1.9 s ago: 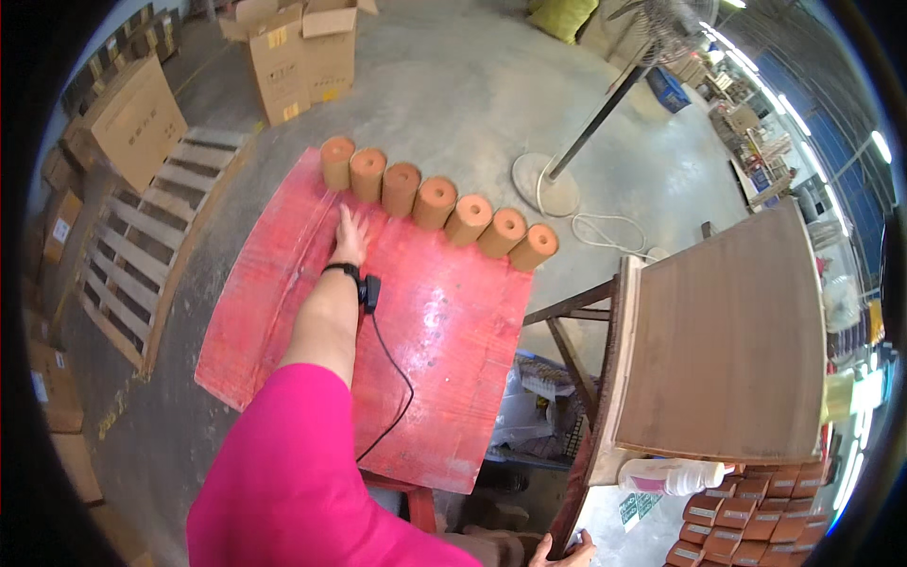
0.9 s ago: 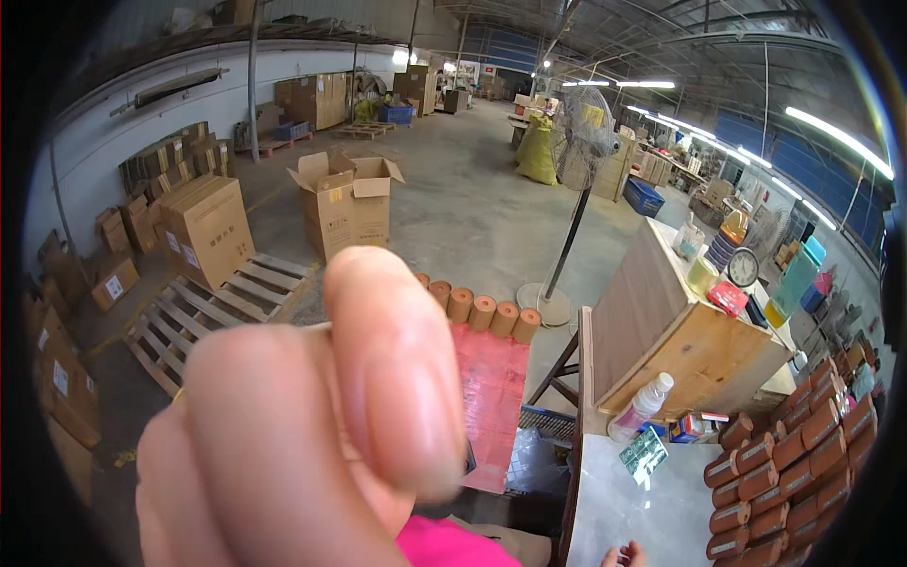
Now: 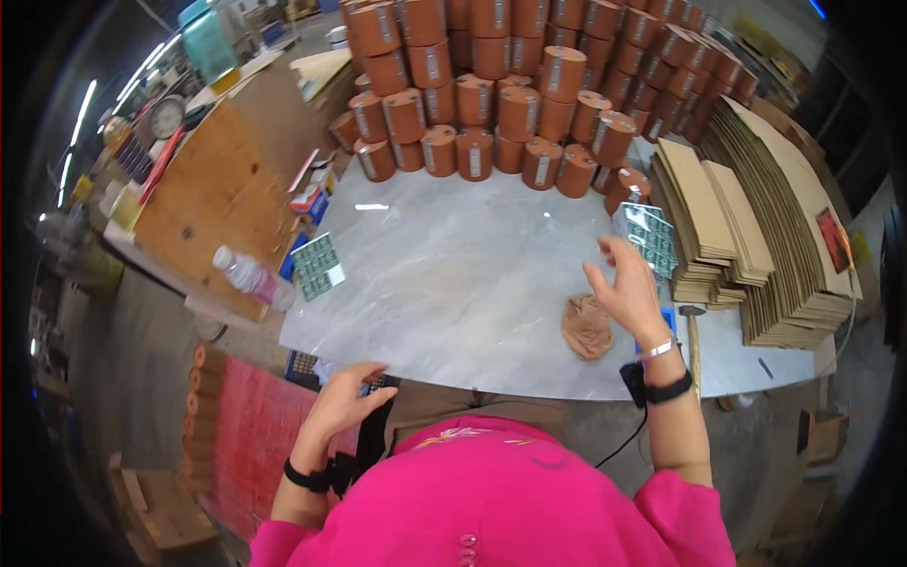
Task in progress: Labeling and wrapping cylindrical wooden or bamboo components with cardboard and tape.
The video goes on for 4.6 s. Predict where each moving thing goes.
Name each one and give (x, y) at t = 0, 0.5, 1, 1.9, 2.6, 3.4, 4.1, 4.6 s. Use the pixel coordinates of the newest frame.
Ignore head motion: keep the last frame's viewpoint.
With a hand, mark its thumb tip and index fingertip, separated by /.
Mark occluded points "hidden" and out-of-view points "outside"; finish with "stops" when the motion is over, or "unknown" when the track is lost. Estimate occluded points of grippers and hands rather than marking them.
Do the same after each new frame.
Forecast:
brown cylinder with metal strips: (612, 139) (611, 141) (473, 301) (469, 314) (454, 303) (441, 301) (467, 329) (452, 321)
tan wiping cloth: (585, 325) (585, 325) (585, 325) (585, 325) (600, 313) (446, 348) (472, 263) (458, 328)
left hand: (388, 390)/(379, 366) (362, 397)/(354, 378) (460, 336)/(444, 284) (481, 344)/(464, 296) (443, 281)/(466, 277) (410, 277)/(459, 276) (433, 301)/(479, 306) (435, 299)/(472, 297)
right hand: (590, 266)/(604, 240) (599, 137)/(634, 119) (481, 316)/(499, 263) (500, 339)/(497, 309) (585, 317)/(588, 299) (457, 360)/(441, 349) (470, 266)/(464, 258) (453, 316)/(457, 302)

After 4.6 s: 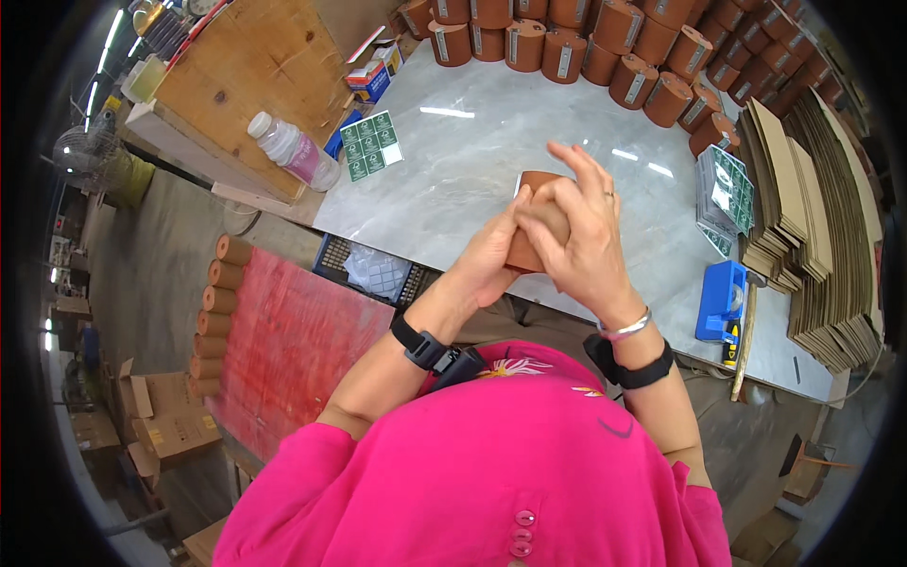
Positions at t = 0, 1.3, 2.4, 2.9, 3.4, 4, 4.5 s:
brown cylinder with metal strips: (533, 215) (514, 214) (510, 214) (536, 228) (544, 187) stops
tan wiping cloth: (547, 221) (621, 279) (581, 271) (613, 175) (655, 242) (651, 251) (651, 251)
sheet of green labels: (370, 145) (370, 145) (370, 145) (370, 145) (370, 145) (405, 170) (439, 256)
left hand: (517, 187)/(554, 196) (473, 180)/(527, 186) (465, 171)/(522, 184) (500, 184)/(566, 203) (550, 199)/(537, 155) (455, 234)/(416, 189) (450, 288)/(464, 269)
right hand: (539, 208)/(547, 193) (618, 289)/(621, 258) (571, 275)/(580, 251) (599, 167)/(612, 152) (649, 244)/(659, 226) (589, 275)/(600, 235) (477, 257)/(496, 243)

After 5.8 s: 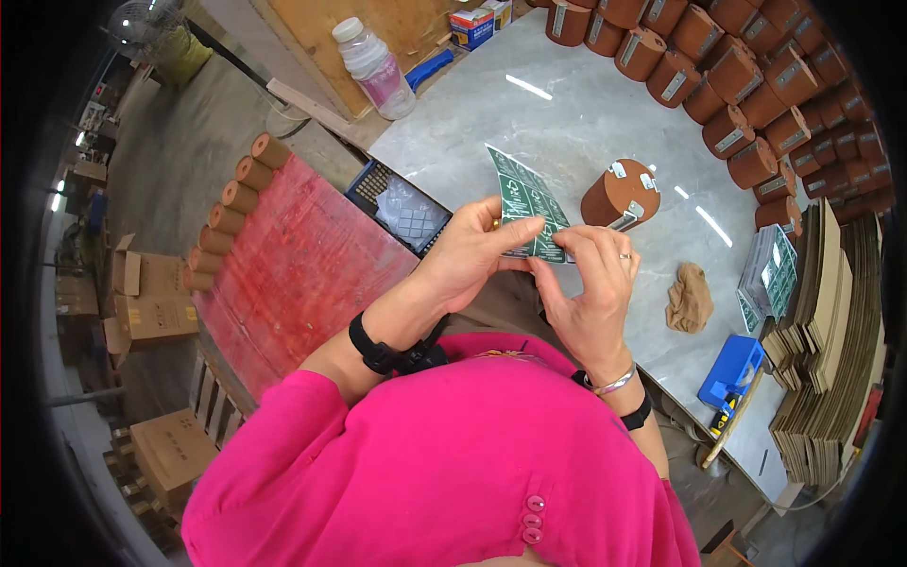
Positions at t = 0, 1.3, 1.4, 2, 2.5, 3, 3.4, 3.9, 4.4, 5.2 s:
brown cylinder with metal strips: (621, 197) (621, 197) (621, 197) (621, 197) (621, 197) (621, 197) (619, 191) (629, 233) (625, 233) (638, 286)
sheet of green labels: (529, 207) (505, 203) (505, 201) (489, 114) (471, 91) stops
small green label: hidden (532, 228) (533, 228) (620, 218) (611, 243) (605, 256) (656, 260) (639, 246) (636, 241) (628, 276)
left hand: (533, 218)/(544, 210) (539, 236)/(525, 232) (540, 238)/(523, 232) (471, 149)/(458, 127) (588, 241)/(605, 226) (593, 275)/(592, 263) (620, 226)/(603, 153) (632, 214)/(636, 201) (631, 213)/(630, 198) (632, 271)/(643, 267)
right hand: (541, 265)/(559, 240) (552, 252)/(560, 245) (553, 252)/(559, 246) (634, 229)/(634, 234) (631, 251)/(628, 262) (613, 264)/(623, 257) (662, 263)/(660, 269) (651, 243)/(644, 254) (646, 236)/(641, 250) (700, 283)/(716, 281)

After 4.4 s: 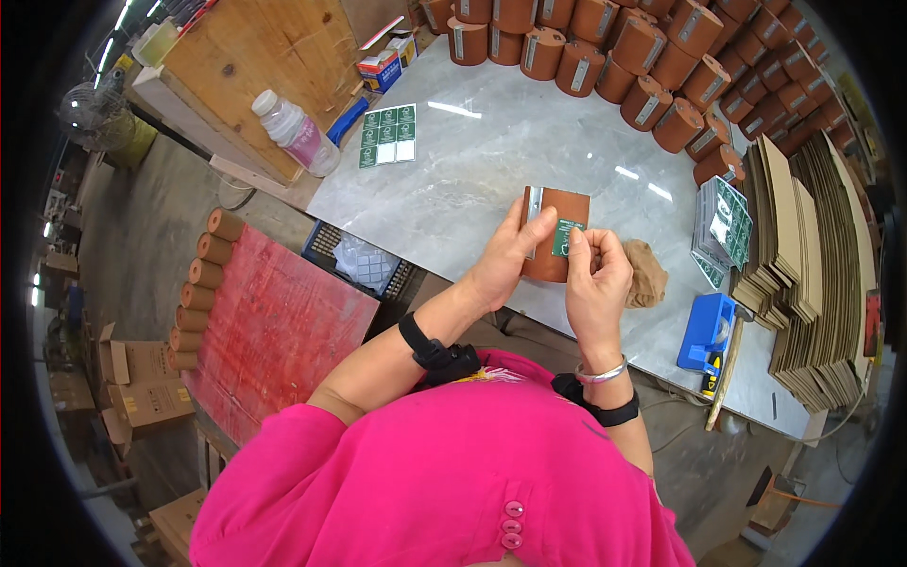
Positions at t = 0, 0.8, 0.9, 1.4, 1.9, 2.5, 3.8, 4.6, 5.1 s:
brown cylinder with metal strips: (553, 234) (581, 280) (567, 265) (466, 260) (520, 248) (494, 223) (517, 225) (518, 226) (511, 226)
small green label: (567, 238) (569, 274) (554, 257) (448, 250) (496, 244) (512, 246) hidden hidden hidden
cardboard wrapping strip: (805, 244) (805, 244) (805, 244) (799, 252) (650, 180) (514, 250) (511, 248) (518, 227) (514, 218)
left hand: (552, 213)/(555, 199) (569, 268)/(586, 261) (549, 259)/(569, 254) (439, 255)/(472, 248) (490, 250)/(531, 223) (500, 252)/(486, 187) (506, 214)/(505, 194) (509, 217)/(504, 209) (504, 196)/(513, 204)
right hand: (574, 231)/(574, 246) (644, 260)/(663, 253) (726, 252)/(748, 246) (794, 278)/(810, 295) (664, 275)/(709, 259) (563, 316)/(546, 278) (565, 289)/(560, 277) (523, 208)/(538, 204) (520, 202)/(531, 184)

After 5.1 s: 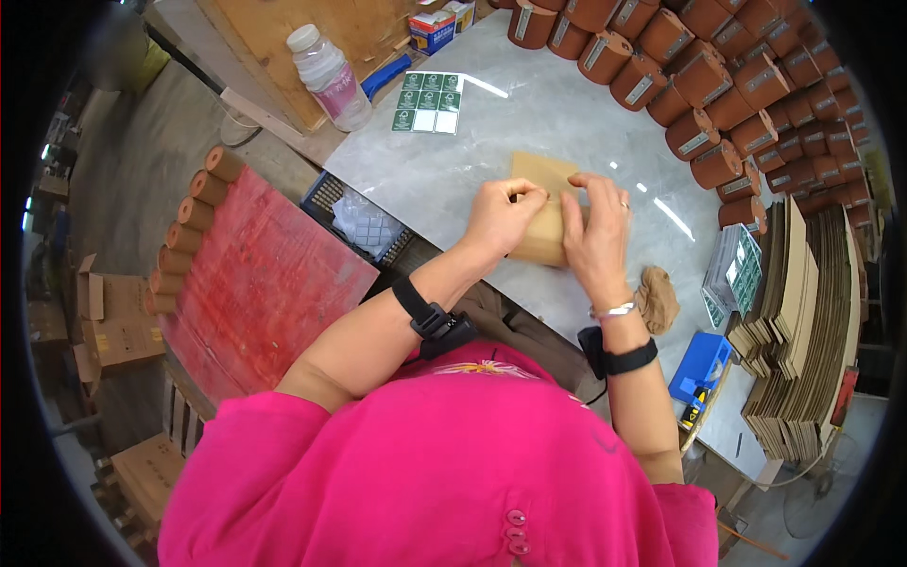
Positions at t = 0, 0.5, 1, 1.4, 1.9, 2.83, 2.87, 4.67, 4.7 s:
brown cylinder with metal strips: (544, 227) (535, 196) (556, 177) (557, 243) (572, 255) (569, 277) (572, 277) (716, 347) (716, 346)
cardboard wrapping strip: (543, 217) (538, 196) (556, 177) (557, 243) (541, 259) (565, 280) (568, 280) (716, 347) (716, 346)
left hand: (541, 193)/(545, 202) (499, 176)/(496, 169) (537, 193)/(535, 195) (571, 236)/(560, 215) (566, 291)/(559, 221) (547, 279)/(591, 262) (548, 275)/(592, 265) (717, 364)/(721, 339) (717, 364)/(721, 339)
right hand: (558, 204)/(573, 189) (524, 235)/(549, 176) (524, 162)/(543, 168) (570, 200)/(556, 206) (535, 284)/(581, 233) (588, 296)/(579, 269) (578, 298)/(573, 269) (701, 401)/(689, 404) (696, 402)/(683, 405)

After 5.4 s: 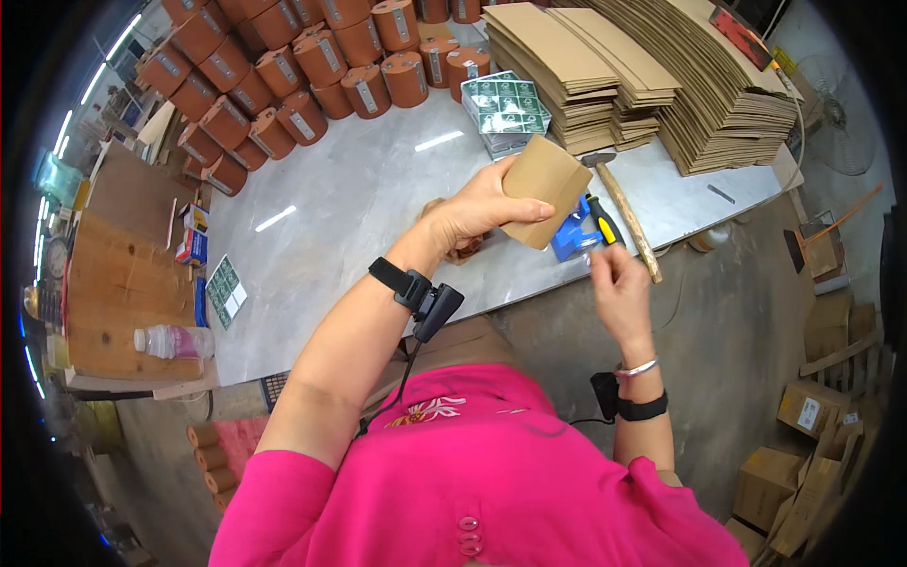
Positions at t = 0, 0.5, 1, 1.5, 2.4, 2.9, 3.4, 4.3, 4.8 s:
brown cylinder with metal strips: (544, 191) (511, 222) (341, 308) (266, 439) (292, 480) (299, 553) (295, 562) (279, 564) (279, 564)
cardboard wrapping strip: (544, 191) (512, 218) (336, 330) (259, 436) (301, 478) (302, 551) (297, 560) (281, 562) (281, 562)
piece of clear tape: (587, 252) (524, 224) hidden hidden hidden hidden hidden hidden hidden
left hand: (555, 211)/(552, 169) (528, 249)/(515, 191) (371, 344)/(405, 232) (253, 448)/(264, 418) (292, 464)/(302, 493) (296, 538)/(315, 553) (305, 548)/(312, 562) (291, 540)/(291, 554) (313, 531)/(306, 537)
right hand: (591, 255)/(597, 268) (529, 225)/(549, 237) (400, 342)/(412, 211) (331, 345)/(300, 317) (305, 327)/(295, 314) (282, 347)/(283, 327) (291, 333)/(288, 304) (299, 319)/(290, 294) (304, 350)/(297, 332)

